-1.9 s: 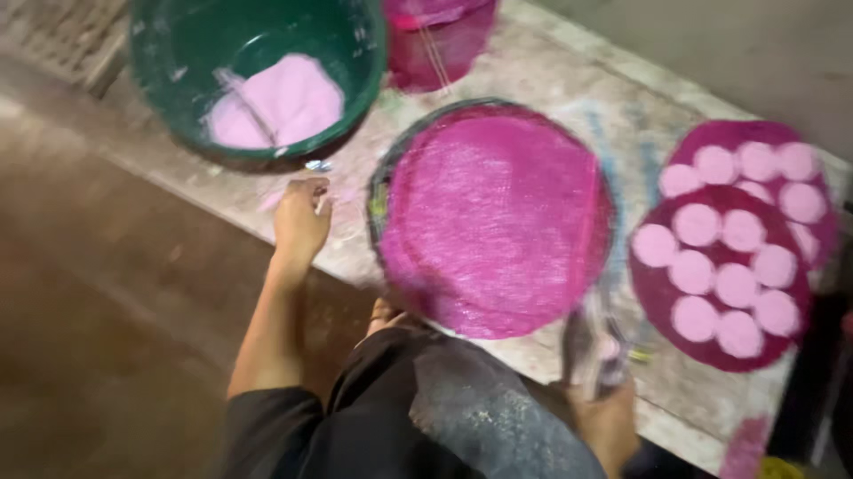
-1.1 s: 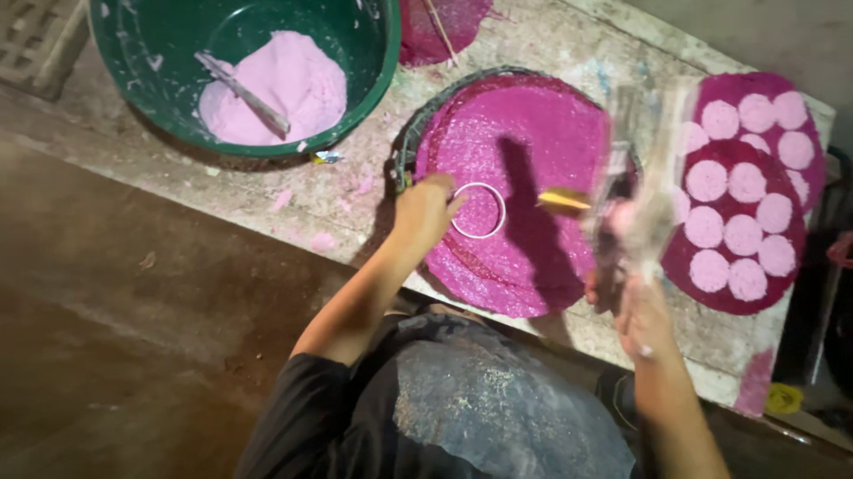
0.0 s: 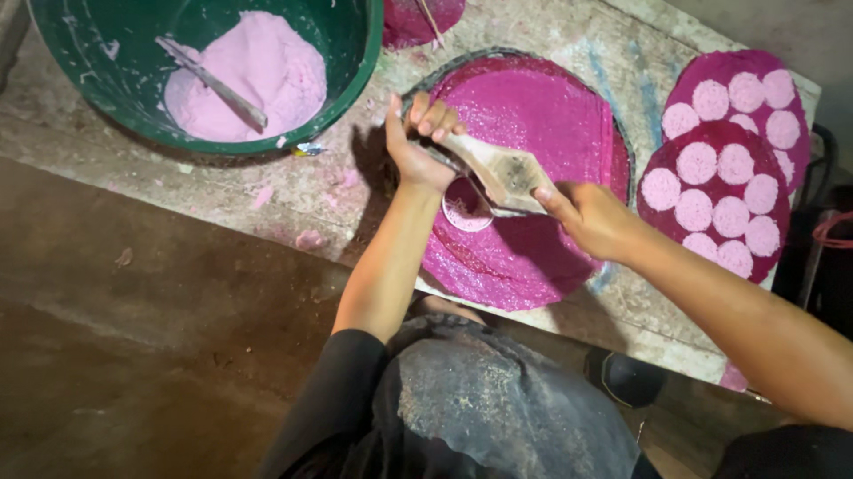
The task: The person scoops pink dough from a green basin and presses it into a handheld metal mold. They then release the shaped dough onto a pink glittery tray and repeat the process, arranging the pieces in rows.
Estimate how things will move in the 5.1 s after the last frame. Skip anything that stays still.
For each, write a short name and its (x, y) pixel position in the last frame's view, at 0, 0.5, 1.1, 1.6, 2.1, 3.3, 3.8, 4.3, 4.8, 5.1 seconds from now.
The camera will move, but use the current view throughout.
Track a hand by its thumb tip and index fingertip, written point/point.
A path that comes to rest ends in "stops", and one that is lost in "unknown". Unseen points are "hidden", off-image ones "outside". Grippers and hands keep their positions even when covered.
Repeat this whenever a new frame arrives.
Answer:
metal dough press: (501, 180) (481, 185) (489, 166) (621, 172) (675, 208) (409, 237) (149, 64) outside outside outside
white ring mold: (468, 206) (468, 206) (468, 206) (466, 202) (480, 136) (469, 124) stops
metal spatula: (215, 85) (215, 85) (215, 85) (215, 85) (215, 85) (215, 85) (259, 88) (256, 16) (264, 107) (252, 65)
left hand: (391, 94)/(413, 122) (371, 87)/(397, 117) (385, 68)/(407, 97) (465, 238)/(459, 156) (497, 180)/(510, 69) (341, 255)/(358, 260) (198, 112)/(189, 99) outside outside (146, 14)/outside
right hand: (539, 190)/(551, 212) (518, 197)/(525, 221) (523, 178)/(528, 195) (639, 243)/(587, 224) (653, 281)/(619, 250) (528, 191)/(535, 174) (251, 78)/(246, 62) (283, 30)/(274, 34) (302, 128)/(278, 112) (315, 72)/(315, 82)

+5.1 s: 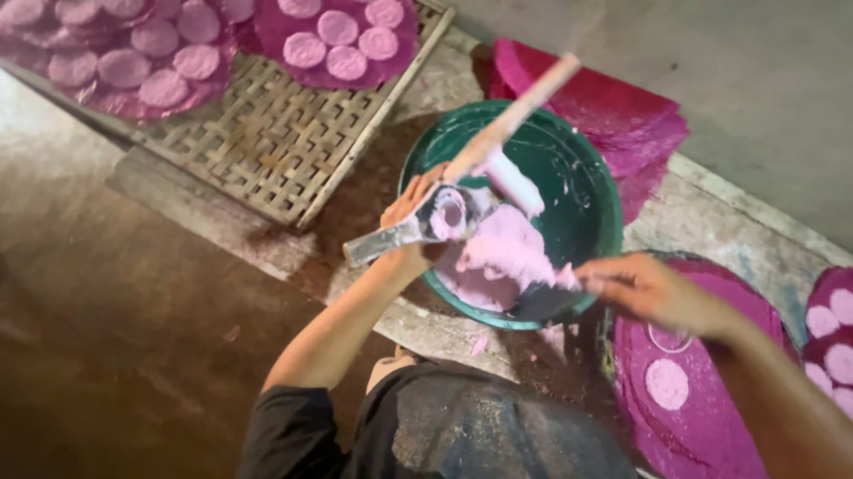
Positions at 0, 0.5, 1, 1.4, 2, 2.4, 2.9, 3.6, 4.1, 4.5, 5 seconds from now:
metal dough press: (456, 197) (475, 250) (480, 246) (475, 226) (478, 232) (461, 180) (462, 164) (665, 353) outside (744, 410) (800, 451)
metal spatula: (533, 270) (558, 281) (559, 281) (580, 257) (564, 273) (503, 221) (493, 223) (483, 279) stops
left hand: (464, 224)/(454, 177) (473, 274)/(477, 233) (479, 253)/(481, 218) (487, 251)/(490, 213) (475, 250)/(482, 197) (462, 205)/(449, 155) (461, 186)/(427, 123) (603, 382)/(619, 330) outside/(758, 454) (682, 401)/(711, 358) (607, 350)/(618, 320)
right hand: (585, 284)/(568, 283) (527, 294)/(516, 276) (519, 291)/(517, 282) (543, 271)/(539, 263) (532, 280)/(527, 265) (508, 244)/(501, 203) (506, 242)/(507, 225) (835, 358)/(775, 273) outside outside/(715, 432) outside/(749, 465)

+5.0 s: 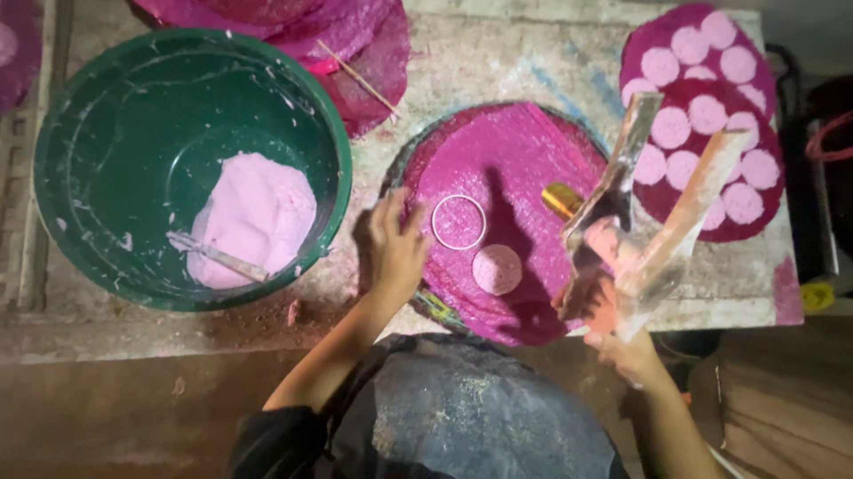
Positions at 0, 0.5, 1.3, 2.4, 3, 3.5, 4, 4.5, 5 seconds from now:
metal dough press: (626, 239) (576, 253) (521, 229) (494, 221) (505, 207) (607, 217) (636, 235) (537, 206) (476, 161)
white ring mold: (458, 222) (464, 232) (460, 234) (460, 234) (460, 234) (463, 234) (463, 179) (465, 185) (465, 185)
left hand: (430, 240)/(424, 206) (477, 233)/(453, 175) (418, 142)/(443, 136) (407, 120)/(425, 131) (420, 110)/(439, 119) (455, 266)/(463, 191) (463, 203)/(460, 139) (456, 135)/(488, 111) (364, 83)/(392, 102)
right hand: (592, 341)/(597, 273) (608, 341)/(557, 285) (588, 254)/(556, 276) (536, 247)/(520, 281) (542, 235)/(531, 248) (631, 285)/(578, 225) (659, 303)/(613, 236) (575, 241)/(541, 255) (516, 170)/(523, 212)

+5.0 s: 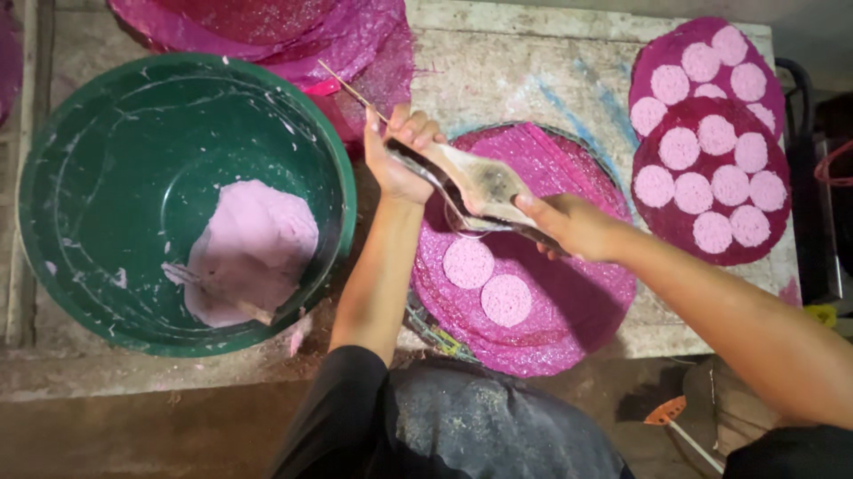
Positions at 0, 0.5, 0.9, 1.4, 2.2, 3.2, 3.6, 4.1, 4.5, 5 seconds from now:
metal dough press: (482, 189) (492, 171) (485, 189) (491, 173) (656, 231) (456, 460) (236, 372) (93, 241) (105, 244) (102, 242)
white ring mold: (469, 213) (469, 213) (469, 213) (469, 213) (466, 184) (513, 166) stops
metal spatula: (220, 294) (220, 294) (220, 294) (220, 294) (220, 294) (220, 294) (220, 294) (214, 263) (259, 192) (268, 287)
left hand: (366, 109)/(395, 129) (396, 93)/(412, 115) (397, 110)/(409, 131) (400, 89)/(416, 110) (479, 210)/(447, 141) outside/(416, 471) (254, 458)/(271, 426) (136, 244)/(119, 233) (150, 239)/(81, 215) (148, 237)/(68, 215)
right hand: (523, 199)/(529, 237) (532, 183)/(537, 203) (528, 197)/(536, 238) (533, 183)/(540, 213) (666, 303)/(604, 277) outside/(504, 442) (396, 294)/(396, 295) (275, 276)/(266, 248) (304, 196)/(305, 190) (331, 297)/(275, 280)

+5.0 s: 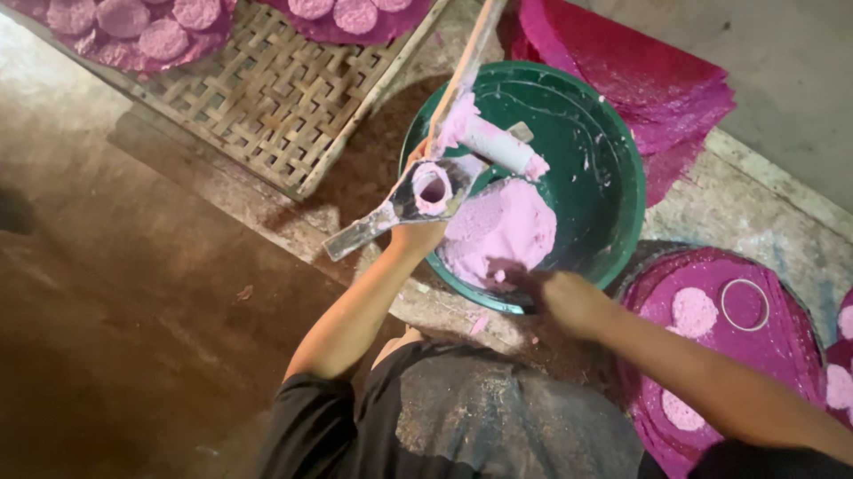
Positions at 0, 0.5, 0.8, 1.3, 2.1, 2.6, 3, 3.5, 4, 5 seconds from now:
metal dough press: (436, 173) (515, 227) (502, 238) (499, 222) (489, 218) (457, 182) (464, 150) (431, 119) (643, 303) (758, 426)
metal spatula: (517, 277) (583, 235) (567, 283) (570, 275) (581, 266) (567, 214) (494, 248) (494, 231) (513, 224) (513, 224)
left hand: (465, 189)/(434, 143) (525, 251)/(534, 198) (503, 256)/(505, 214) (513, 253)/(501, 204) (513, 240)/(514, 187) (485, 204)/(468, 142) (474, 175)/(436, 102) (449, 152)/(411, 98) (571, 334)/(594, 302) (747, 321)/(778, 292)
right hand: (540, 312)/(502, 271) (608, 254)/(610, 245) (614, 307)/(603, 294) (614, 300)/(601, 282) (667, 312)/(648, 288) (638, 272)/(628, 252) (536, 280)/(527, 248) (525, 265)/(514, 243) (765, 344)/(783, 210) outside/(710, 445)

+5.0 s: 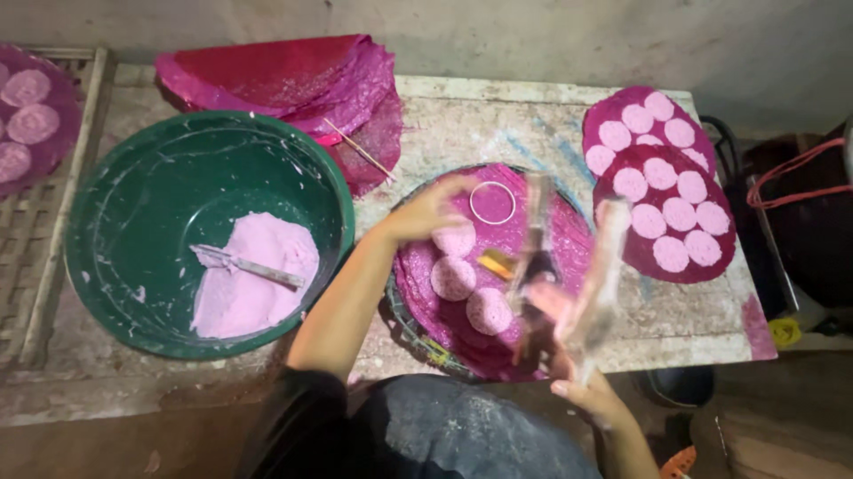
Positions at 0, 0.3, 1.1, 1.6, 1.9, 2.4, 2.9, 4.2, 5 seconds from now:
metal dough press: (557, 293) (626, 302) (579, 297) (511, 295) (502, 285) (467, 281) (490, 258) (462, 259) (466, 252)
white ring mold: (492, 202) (492, 202) (434, 266) (433, 273) stops
green plastic basin: (209, 234) (209, 234) (209, 234) (209, 234) (204, 226) (175, 220) stops
left hand: (470, 223)/(483, 185) (414, 192)/(423, 182) (443, 303)/(412, 236) (432, 261)/(410, 212) (398, 240)/(374, 201) (359, 225)/(413, 179) (392, 201)/(404, 190) (366, 188)/(393, 192) (410, 188)/(430, 184)
right hand: (560, 389)/(544, 330) (582, 387)/(589, 328) (547, 376)/(535, 324) (547, 374)/(506, 332) (542, 353)/(507, 332) (536, 308)/(491, 342) (551, 277)/(535, 303) (507, 278)/(504, 313) (513, 285)/(475, 268)

